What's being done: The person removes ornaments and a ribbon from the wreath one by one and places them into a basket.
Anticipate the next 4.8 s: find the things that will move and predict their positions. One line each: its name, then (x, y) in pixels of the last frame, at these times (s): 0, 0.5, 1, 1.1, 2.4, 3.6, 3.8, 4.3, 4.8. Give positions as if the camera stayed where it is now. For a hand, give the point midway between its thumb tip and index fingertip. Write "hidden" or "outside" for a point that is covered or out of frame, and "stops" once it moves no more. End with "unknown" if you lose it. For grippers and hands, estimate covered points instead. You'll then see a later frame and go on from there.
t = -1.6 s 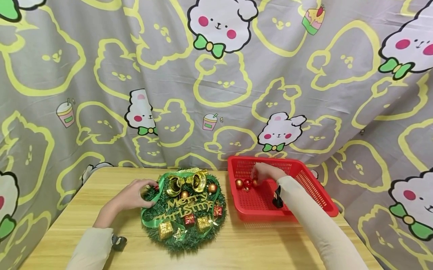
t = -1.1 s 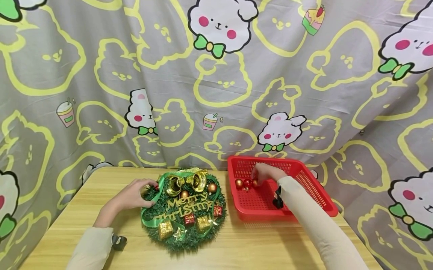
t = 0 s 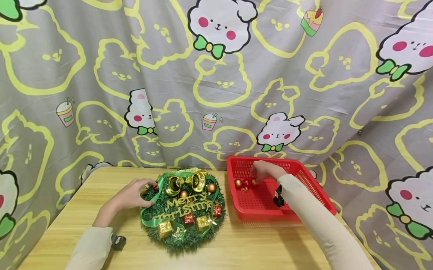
right hand: (254, 181) (249, 172) (228, 165) (223, 167) (207, 186) (209, 190) stops

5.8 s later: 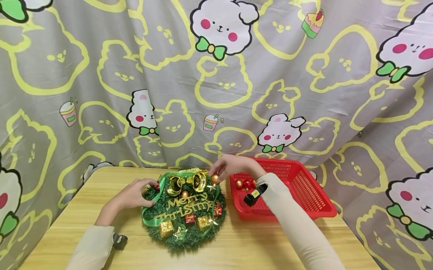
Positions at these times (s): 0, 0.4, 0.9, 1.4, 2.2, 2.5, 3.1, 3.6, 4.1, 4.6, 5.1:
small gold ball ornament: (215, 178) (223, 174) (237, 169) (248, 165) (263, 172) (263, 175) (262, 177) (263, 178) (262, 180) stops
right hand: (213, 180) (222, 175) (236, 169) (248, 167) (263, 173) (263, 176) (262, 178) (263, 179) (262, 182) stops

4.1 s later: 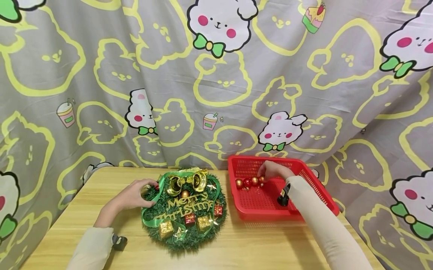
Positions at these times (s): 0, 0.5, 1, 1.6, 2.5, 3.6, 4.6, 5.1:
right hand: (263, 181) (263, 182) (262, 183) (263, 182) (259, 176) (210, 175) (185, 195) (184, 194)

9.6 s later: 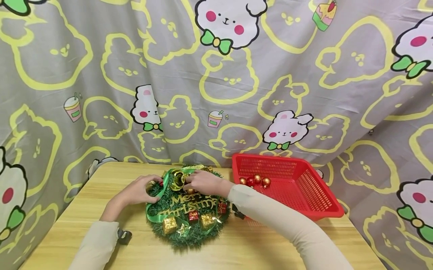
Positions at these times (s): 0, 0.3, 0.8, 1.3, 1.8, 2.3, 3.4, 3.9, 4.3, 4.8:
small gold ball ornament: (189, 191) (190, 190) (190, 191) (191, 192) (192, 190) (193, 185) (225, 164) (241, 162) (252, 163) (260, 166)
right hand: (187, 189) (188, 189) (189, 193) (189, 194) (190, 193) (193, 187) (225, 166) (241, 164) (252, 165) (261, 168)

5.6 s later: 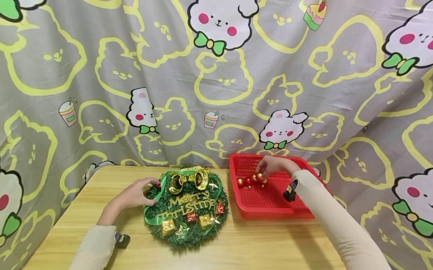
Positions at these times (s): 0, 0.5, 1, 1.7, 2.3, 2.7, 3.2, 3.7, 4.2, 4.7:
small gold ball ornament: (259, 177) (257, 180) (257, 182) (256, 184) (255, 186) (255, 185) (256, 185) (256, 185) hidden hidden
right hand: (260, 178) (257, 182) (257, 184) (256, 186) (256, 186) (255, 185) (252, 178) (239, 164) (221, 161) (204, 162)

